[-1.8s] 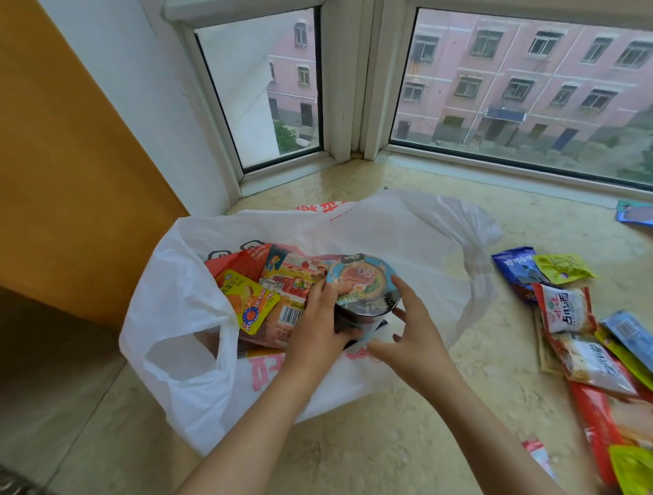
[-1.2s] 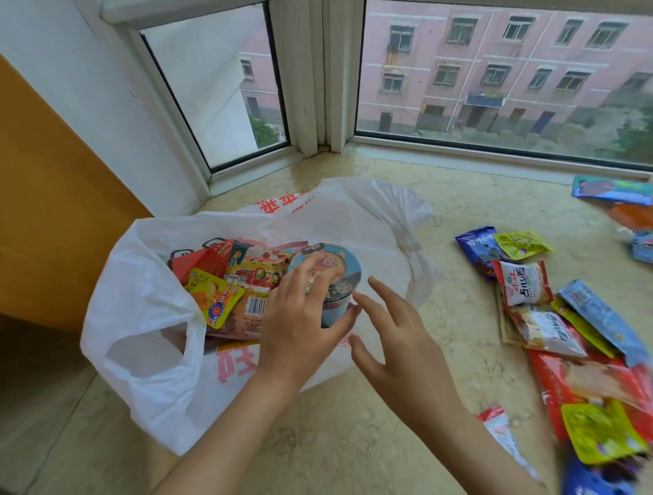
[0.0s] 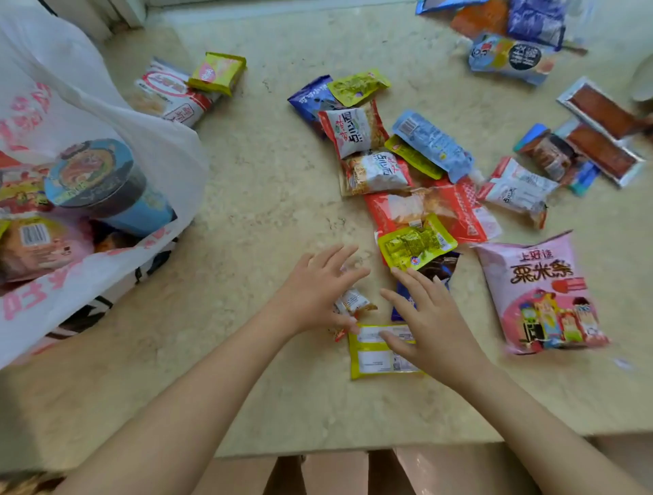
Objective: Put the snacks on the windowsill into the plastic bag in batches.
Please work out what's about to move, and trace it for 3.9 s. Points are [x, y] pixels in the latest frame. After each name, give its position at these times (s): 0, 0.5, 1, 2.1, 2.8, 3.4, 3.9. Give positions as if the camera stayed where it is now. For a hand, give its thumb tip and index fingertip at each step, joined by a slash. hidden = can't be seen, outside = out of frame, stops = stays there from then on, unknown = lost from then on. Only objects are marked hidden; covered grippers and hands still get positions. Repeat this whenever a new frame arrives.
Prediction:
small white and red snack packet: [352, 308] [342, 289] [321, 245] [130, 229] outside outside outside
yellow packet with white label: [383, 351] [377, 348] [412, 244] [247, 243] [53, 183] [70, 177] [70, 177]
small yellow-green snack sachet: [416, 243] [416, 243] [409, 268] hidden hidden hidden hidden
left hand: [360, 330]/[367, 267] [332, 306]/[339, 271] [322, 262]/[314, 229] [134, 239]/[117, 195] [7, 224]/outside [4, 196]/outside [177, 234]/[156, 186]
right hand: [381, 329]/[385, 295] [397, 373]/[375, 331] [431, 270]/[407, 214] [253, 271]/[195, 194] [64, 205]/outside [30, 203]/[38, 148] [219, 239]/[213, 201]

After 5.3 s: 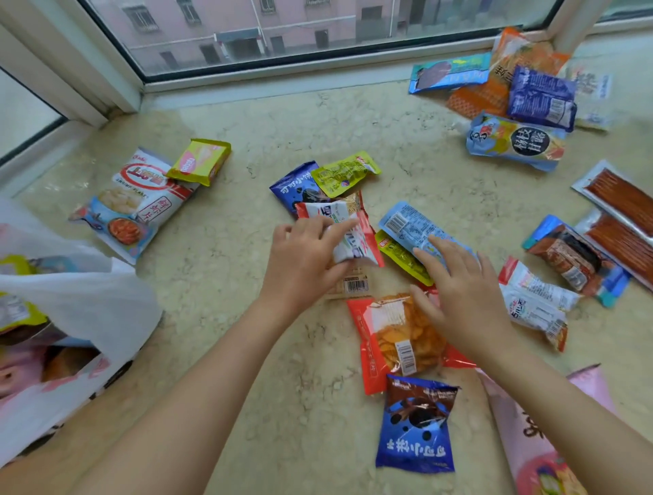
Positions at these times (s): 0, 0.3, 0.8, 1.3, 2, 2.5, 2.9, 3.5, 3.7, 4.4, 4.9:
small white and red snack packet: [347, 227] [350, 209] [346, 217] [329, 226] [118, 332] outside outside outside outside outside outside
small white and red snack packet: [318, 230] [330, 220] [328, 226] [309, 238] [32, 380] outside outside outside outside stops
light blue drink pouch: [418, 233] [416, 232] [412, 231] [400, 242] [207, 342] outside outside outside [22, 457] stops
left hand: [350, 257]/[348, 216] [355, 234]/[353, 183] [330, 242]/[356, 196] [318, 247]/[329, 202] [105, 376]/[88, 299] outside outside outside outside [52, 404]/[48, 357] outside/[106, 410]
right hand: [414, 285]/[422, 254] [407, 278]/[415, 245] [407, 246]/[413, 208] [406, 273]/[398, 231] [237, 364]/[201, 334] [3, 479]/outside outside [57, 395]/[6, 374] [69, 384]/[19, 358] [120, 387]/[112, 366] [187, 406]/[134, 392]

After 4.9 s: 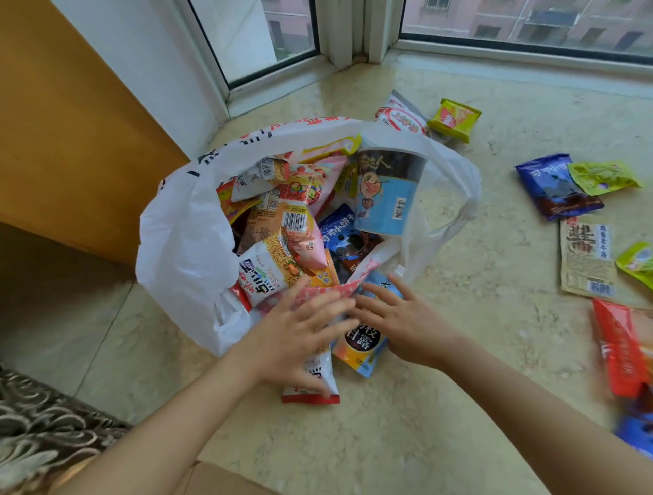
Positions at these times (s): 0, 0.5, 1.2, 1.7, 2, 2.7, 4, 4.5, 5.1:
white plastic bag with red print: [296, 225] [296, 225] [296, 225] [296, 225] [296, 225] [307, 200] [292, 215] stops
blue instant noodle cup: [386, 192] [386, 192] [386, 192] [386, 192] [386, 192] [432, 177] [415, 175] stops
small white and red snack packet: [312, 376] [310, 359] [316, 203] [321, 207] [324, 210] [324, 210] hidden hidden hidden
light blue drink pouch: [365, 332] [372, 318] [413, 216] [348, 203] [353, 215] [353, 215] [353, 215] hidden hidden
red and clear bag of chips: [625, 345] [625, 345] [625, 345] [625, 345] [625, 345] [625, 345] [625, 345] [625, 345] outside
left hand: [333, 392]/[352, 316] [317, 363]/[339, 318] [344, 229]/[344, 213] [330, 254]/[323, 199] [378, 258]/[379, 207] [413, 222]/[428, 167] [540, 322]/[540, 271] outside/[643, 317] outside
right hand: [400, 340]/[357, 310] [402, 316]/[383, 308] [449, 232]/[440, 219] [343, 237]/[344, 213] [422, 225]/[414, 209] [564, 96]/[618, 50] [636, 319]/[650, 283] outside outside

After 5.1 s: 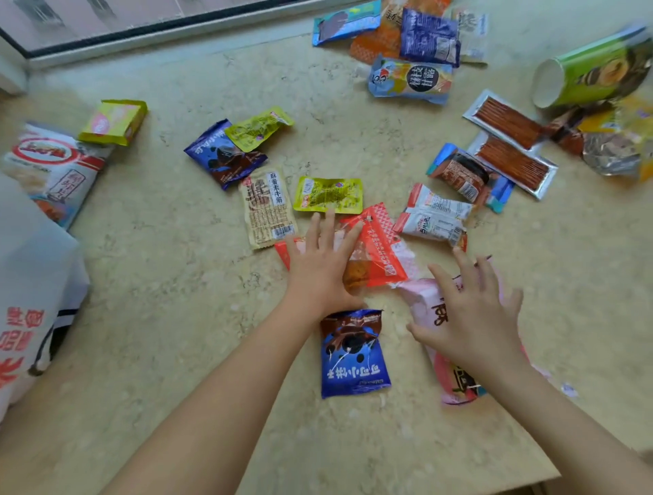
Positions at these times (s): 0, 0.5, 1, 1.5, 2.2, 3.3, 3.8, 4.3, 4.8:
white plastic bag with red print: [33, 291] [33, 291] [33, 291] [33, 291] [33, 291] outside [37, 300] [15, 312] [15, 312]
red and clear bag of chips: [352, 253] [336, 243] [175, 278] outside outside outside stops
pink corn stick bag: [464, 332] [466, 329] [362, 314] outside outside outside outside outside outside
left hand: [369, 301]/[359, 217] [348, 280]/[333, 212] [228, 309]/[178, 226] outside outside unknown
right hand: [410, 321]/[432, 272] [425, 324]/[434, 287] [338, 315]/[318, 266] outside outside outside outside outside [247, 342]/[242, 303]

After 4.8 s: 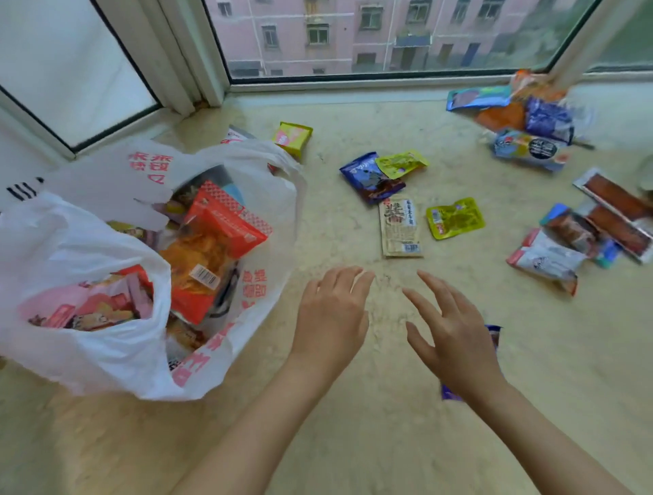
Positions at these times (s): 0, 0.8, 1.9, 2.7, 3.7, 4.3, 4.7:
flat beige snack packet: [400, 227] [400, 215] [454, 216] [340, 241] [137, 281] [133, 320] [138, 300]
small white and red snack packet: [548, 259] [548, 259] [519, 266] [408, 263] [192, 288] [156, 279] [170, 318]
left hand: [358, 324]/[364, 281] [420, 228]/[394, 207] [450, 198]/[453, 202] [344, 238]/[325, 211] [120, 280]/[98, 252] [75, 288]/[85, 239] [166, 306]/[147, 260]
right hand: [412, 320]/[408, 289] [526, 291]/[529, 260] [528, 274]/[527, 240] [415, 284]/[403, 240] [178, 318]/[171, 259] [133, 301]/[144, 243] [176, 331]/[164, 251]

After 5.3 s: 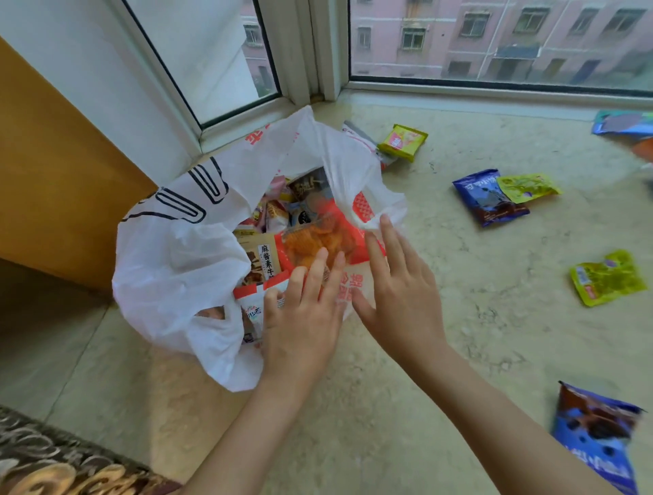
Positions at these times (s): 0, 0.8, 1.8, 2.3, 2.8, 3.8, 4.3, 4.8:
dark blue cookie packet: [597, 434] [597, 434] [620, 325] [641, 291] [633, 298] [349, 309] [313, 222] [313, 227]
small yellow-green snack sachet: [607, 278] [607, 278] [607, 278] [594, 257] [582, 294] [305, 198] [266, 223] [254, 221]
left hand: [340, 297]/[332, 254] [529, 387]/[525, 322] [598, 326]/[620, 291] [643, 295]/[599, 234] [629, 291]/[622, 278] [291, 236]/[302, 197] [274, 245]/[261, 219] [290, 242]/[273, 199]
right hand: [355, 287]/[373, 234] [542, 392]/[574, 347] [644, 375]/outside [631, 315]/outside [601, 310]/[646, 271] [337, 343]/[341, 260] [299, 233]/[315, 183] [308, 235]/[307, 196]

